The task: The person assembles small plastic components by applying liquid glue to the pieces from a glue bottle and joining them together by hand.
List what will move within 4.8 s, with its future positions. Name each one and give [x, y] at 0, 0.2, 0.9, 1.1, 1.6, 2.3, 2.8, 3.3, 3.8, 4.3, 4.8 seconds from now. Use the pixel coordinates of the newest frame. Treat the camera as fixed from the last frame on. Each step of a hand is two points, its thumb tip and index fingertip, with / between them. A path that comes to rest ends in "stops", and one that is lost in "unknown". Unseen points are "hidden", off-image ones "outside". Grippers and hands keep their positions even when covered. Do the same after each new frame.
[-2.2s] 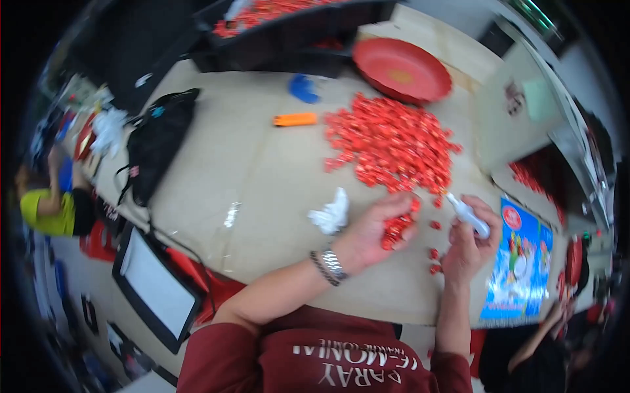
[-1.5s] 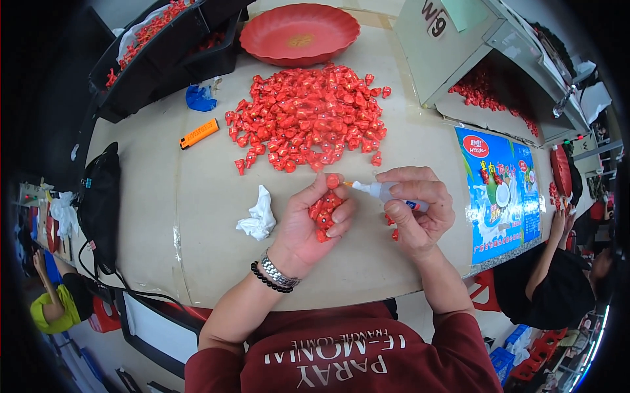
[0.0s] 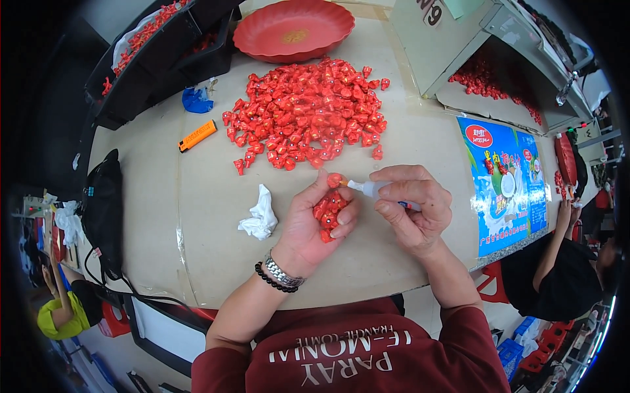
small white glue bottle: [380, 191] [380, 191] [378, 189] [379, 189] [380, 188] [380, 188] [380, 187] [381, 188] [381, 185] [390, 182] [401, 140]
small rounded red plastic piece: hidden [335, 181] [334, 181] [335, 181] [335, 180] [337, 178] [337, 178] [335, 175] [336, 174] [330, 172] [324, 166]
right hand: [375, 203]/[386, 191] [377, 199]/[385, 191] [377, 200]/[386, 192] [377, 199]/[386, 191] [376, 198]/[386, 192] [376, 199]/[386, 193] [376, 196]/[386, 193] [373, 199]/[384, 195] [373, 196]/[385, 192] [381, 194]/[393, 188] [409, 139]/[412, 121]

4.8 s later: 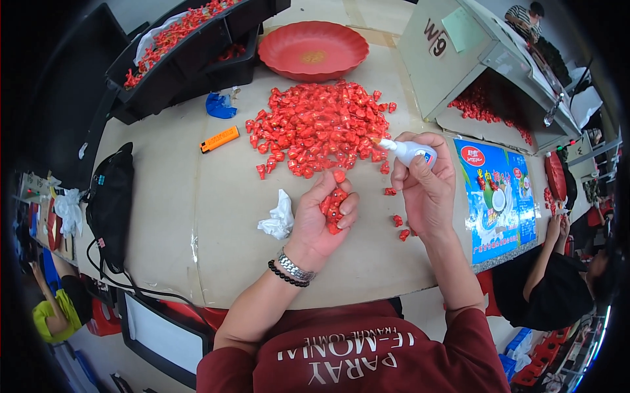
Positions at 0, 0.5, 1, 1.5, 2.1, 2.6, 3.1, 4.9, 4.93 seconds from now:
small white glue bottle: [411, 153] [299, 90] [180, 132] [172, 158] stops
orange lighter: [219, 140] [219, 140] [219, 140] [213, 140] [205, 140] [221, 114] [216, 117] [173, 126] [173, 126]
handful of red plastic pieces: [333, 209] [333, 216] [317, 251] [315, 251] [314, 252] [323, 254] [326, 255] stops
small rounded red plastic piece: [340, 176] [348, 188] [315, 229] [311, 226] [311, 230] [326, 232] [329, 233] stops
left hand: [326, 170]/[339, 174] [331, 175]/[345, 177] [318, 233]/[337, 245] [306, 243]/[323, 251] [304, 246]/[319, 250] [328, 244]/[343, 251] [332, 246]/[351, 252] [339, 255]/[356, 257] [338, 254]/[355, 258]
right hand: [416, 154]/[418, 139] [315, 107]/[311, 65] [190, 143]/[184, 123] [195, 157]/[185, 133] [222, 140]/[219, 130] [226, 118]/[219, 118] [216, 129]/[219, 112] [180, 131]/[187, 116] [179, 131]/[187, 116]

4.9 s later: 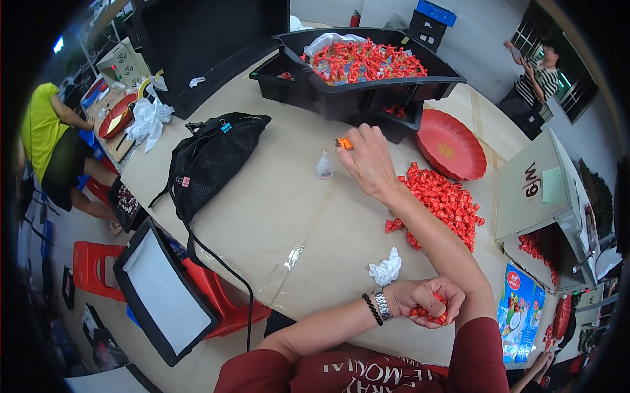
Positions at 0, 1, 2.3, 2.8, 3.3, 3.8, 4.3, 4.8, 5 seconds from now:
small white glue bottle: [325, 166] [327, 168] [520, 286] [456, 197] [397, 151] [429, 164] [472, 206] [500, 277] [489, 286]
orange lighter: [345, 143] [361, 175] stops
crumpled blue rag: [371, 147] [371, 147] [371, 147] [371, 147] [371, 147] [385, 161] [389, 177] stops
handful of red plastic pieces: [427, 313] [428, 317] [428, 280] [431, 317] [432, 305] [431, 291] [425, 286] [426, 277] [427, 285]
small rounded red plastic piece: [439, 298] [439, 303] [436, 268] [439, 303] [440, 291] [447, 282] [437, 274] [442, 258] [442, 266]
left hand: [443, 312]/[442, 319] [438, 315]/[437, 322] [436, 256]/[442, 266] [442, 313]/[438, 320] [443, 297]/[442, 307] [443, 275]/[450, 280] [436, 262]/[442, 269] [437, 248]/[442, 257] [437, 254]/[443, 266]
right hand: [342, 150]/[352, 142] [323, 188]/[327, 159] [513, 291]/[522, 284] [449, 198]/[452, 185] [393, 151]/[397, 143] [422, 161]/[424, 154] [465, 204]/[465, 193] [501, 273]/[506, 267] [492, 284]/[496, 280]

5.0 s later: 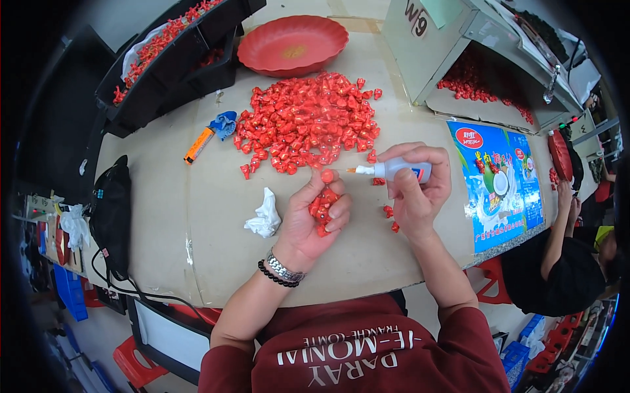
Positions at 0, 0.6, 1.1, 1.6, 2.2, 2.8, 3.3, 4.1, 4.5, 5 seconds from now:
small white glue bottle: [400, 171] [389, 183] [388, 182] [388, 182] [388, 183] [388, 184] [388, 184] [389, 184] [402, 154] [422, 148]
left hand: [312, 167]/[328, 176] [318, 171]/[334, 181] [317, 170]/[341, 181] [320, 172]/[337, 181] [320, 173]/[332, 176] [320, 175]/[327, 167] unknown
right hand: [404, 165]/[411, 156] [383, 184]/[395, 173] [380, 184]/[393, 173] [382, 182]/[395, 171] [382, 184]/[396, 175] [382, 188]/[396, 177] [384, 189]/[399, 179] [386, 188]/[400, 176] [396, 157]/[400, 138] [405, 153]/[416, 139]

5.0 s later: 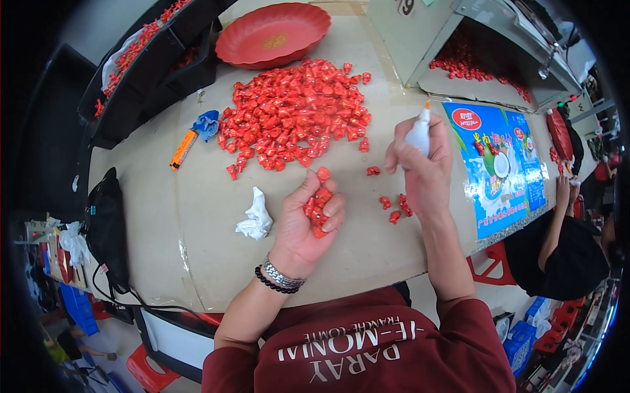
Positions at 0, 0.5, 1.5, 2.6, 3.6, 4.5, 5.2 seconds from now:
small white glue bottle: [418, 135] [398, 156] [395, 143] [374, 164] [358, 173] [353, 173] [378, 179]
small rounded red plastic piece: [323, 174] [313, 164] [333, 169] [331, 172] [325, 178] [321, 179] [339, 181]
small red plastic part: [373, 171] [373, 171] [361, 153] [339, 170] [333, 179] [332, 180] [345, 180]
left hand: [308, 170]/[323, 173] [300, 163]/[313, 164] [322, 170]/[330, 171] [323, 171]/[327, 175] [319, 178]/[317, 188] [315, 181]/[313, 187] [330, 181]/[333, 185]
right hand: [399, 141]/[411, 125] [386, 167]/[385, 156] [364, 149]/[366, 145] [341, 169]/[351, 172] [334, 180]/[341, 179] [331, 183]/[347, 176] [344, 185]/[354, 185]

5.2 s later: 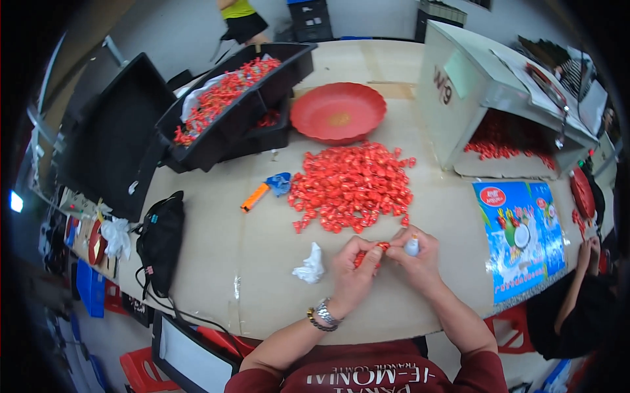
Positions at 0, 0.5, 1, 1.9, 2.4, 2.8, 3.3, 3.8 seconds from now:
small white glue bottle: [411, 247] [411, 245] [408, 247] [414, 237] [510, 222] [512, 210] [519, 201] [514, 197]
handful of red plastic pieces: [361, 259] [360, 258] [359, 260] [363, 269] [363, 260] [364, 267] [368, 270] [367, 273]
small rounded red plastic piece: [381, 246] [380, 245] [379, 246] [378, 236] [489, 224] [494, 211] [503, 196] hidden
small red plastic part: [386, 246] [385, 244] [384, 246] [386, 234] [493, 223] [497, 210] [505, 197] hidden
left hand: [374, 245]/[376, 248] [376, 247]/[377, 250] [376, 248]/[376, 252] [374, 244]/[377, 229] [362, 233]/[380, 226] [371, 242]/[383, 237] [367, 238]/[376, 251] [374, 244]/[379, 249]
right hand: [384, 250]/[392, 250] [385, 247]/[395, 247] [385, 249]/[392, 250] [393, 235]/[399, 235] [497, 220]/[498, 223] [504, 211]/[504, 213] [508, 200]/[508, 196] [502, 194]/[503, 192]

